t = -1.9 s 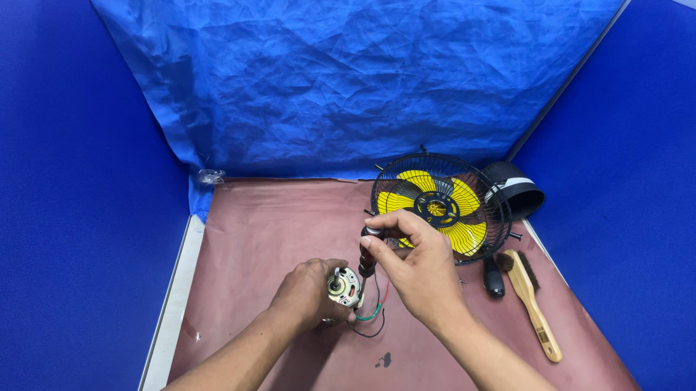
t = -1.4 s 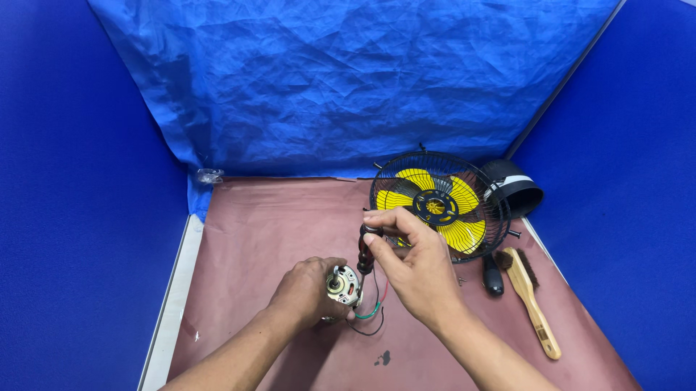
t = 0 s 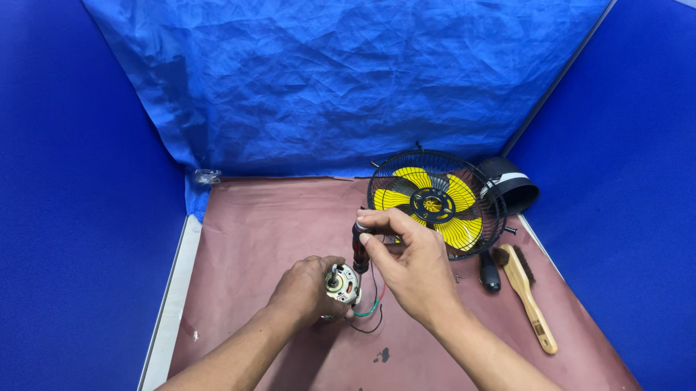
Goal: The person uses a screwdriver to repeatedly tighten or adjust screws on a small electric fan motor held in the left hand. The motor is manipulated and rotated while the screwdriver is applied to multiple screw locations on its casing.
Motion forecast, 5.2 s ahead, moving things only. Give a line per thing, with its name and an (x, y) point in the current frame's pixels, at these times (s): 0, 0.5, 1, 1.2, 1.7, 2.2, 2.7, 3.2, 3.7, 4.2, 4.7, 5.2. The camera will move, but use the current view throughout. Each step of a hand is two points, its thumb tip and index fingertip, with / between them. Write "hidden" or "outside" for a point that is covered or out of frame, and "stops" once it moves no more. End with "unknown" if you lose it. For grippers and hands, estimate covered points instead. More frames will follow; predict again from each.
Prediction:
screwdriver with dark red and black handle: (360, 257) (367, 260) (366, 256) (367, 259) (367, 257) (373, 261) (368, 260) (381, 253) (395, 253) (406, 254) (399, 261) (404, 261)
left hand: (345, 321)/(341, 263) (345, 321)/(338, 261) (346, 322)/(339, 262) (345, 321)/(339, 262) (346, 321)/(339, 262) (344, 318)/(339, 263) (343, 318)/(337, 265) (343, 314)/(328, 277) (342, 311)/(323, 272) (345, 320)/(324, 255) (342, 311)/(326, 270) (343, 309)/(325, 272)
right hand: (365, 238)/(362, 222) (361, 240)/(371, 227) (370, 236)/(368, 220) (364, 237)/(368, 223) (372, 236)/(366, 218) (375, 242)/(376, 224) (374, 249)/(369, 222) (389, 246)/(401, 215) (407, 245)/(421, 214) (415, 248)/(429, 215) (407, 255)/(418, 222) (412, 255)/(421, 221)

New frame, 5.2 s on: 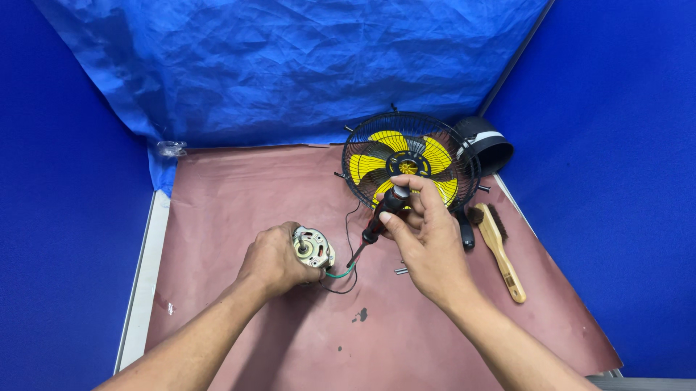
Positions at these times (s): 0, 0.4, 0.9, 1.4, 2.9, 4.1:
screwdriver with dark red and black handle: (377, 224) (374, 216) (353, 216) (347, 219) (340, 221) (346, 225)
right hand: (385, 217)/(394, 183) (381, 210)/(389, 176) (358, 212)/(364, 178) (350, 214)/(353, 180) (340, 201)/(340, 184) (344, 206)/(350, 192)

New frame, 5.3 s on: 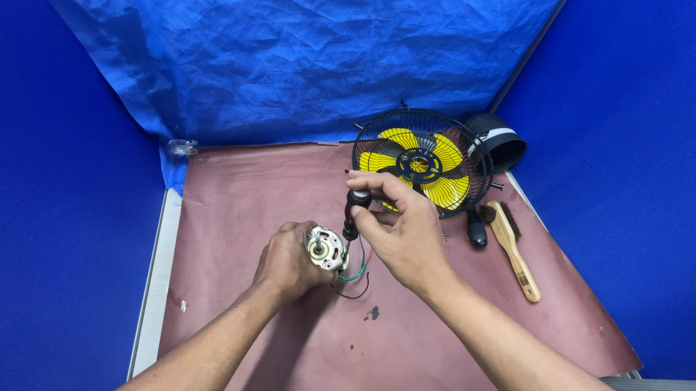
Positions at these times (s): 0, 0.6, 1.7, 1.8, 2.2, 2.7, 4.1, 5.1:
screwdriver with dark red and black handle: (352, 224) (356, 233) (353, 231) (353, 231) (353, 234) (350, 232) (368, 227) (362, 228)
left hand: (333, 279)/(318, 231) (328, 284)/(327, 224) (326, 278)/(317, 222) (330, 280)/(320, 223) (343, 284)/(307, 221) (339, 284)/(311, 231) (339, 273)/(317, 240) (338, 271)/(316, 240)
right hand: (355, 210)/(349, 185) (364, 219)/(360, 197) (353, 227)/(360, 193) (354, 225)/(362, 193) (356, 228)/(362, 198) (354, 231)/(355, 201) (374, 216)/(379, 188) (367, 217)/(372, 190)

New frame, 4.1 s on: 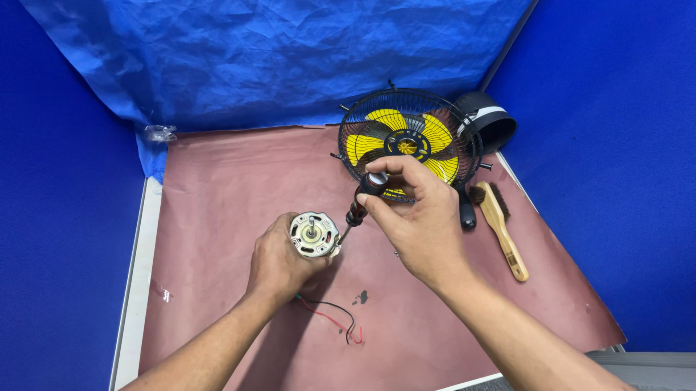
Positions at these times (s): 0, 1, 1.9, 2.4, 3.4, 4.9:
right hand: (365, 196)/(370, 167) (358, 197)/(363, 170) (351, 203)/(351, 177) (354, 200)/(356, 175) stops

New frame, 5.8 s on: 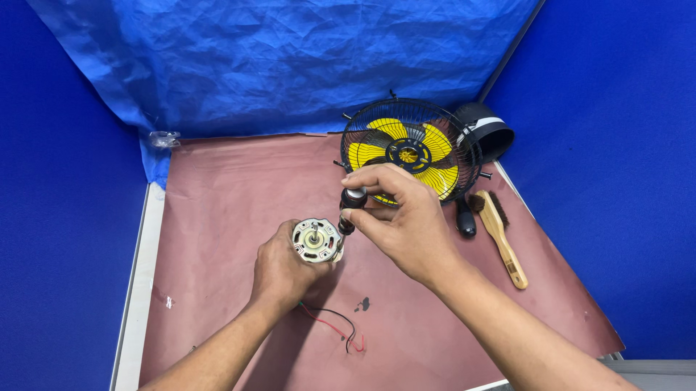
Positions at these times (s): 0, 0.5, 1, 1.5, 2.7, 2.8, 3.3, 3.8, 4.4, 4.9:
screwdriver with dark red and black handle: (347, 220) (351, 216) (353, 217) (354, 211) (350, 207) (346, 211) (357, 209) (349, 213) stops
right hand: (351, 212)/(348, 184) (347, 206)/(351, 177) (344, 210)/(350, 186) (356, 194)/(351, 168) (357, 191)/(354, 167) (354, 190)/(346, 170) (359, 188)/(359, 158) (343, 200)/(344, 178) (353, 195)/(348, 168) (357, 191)/(351, 166)

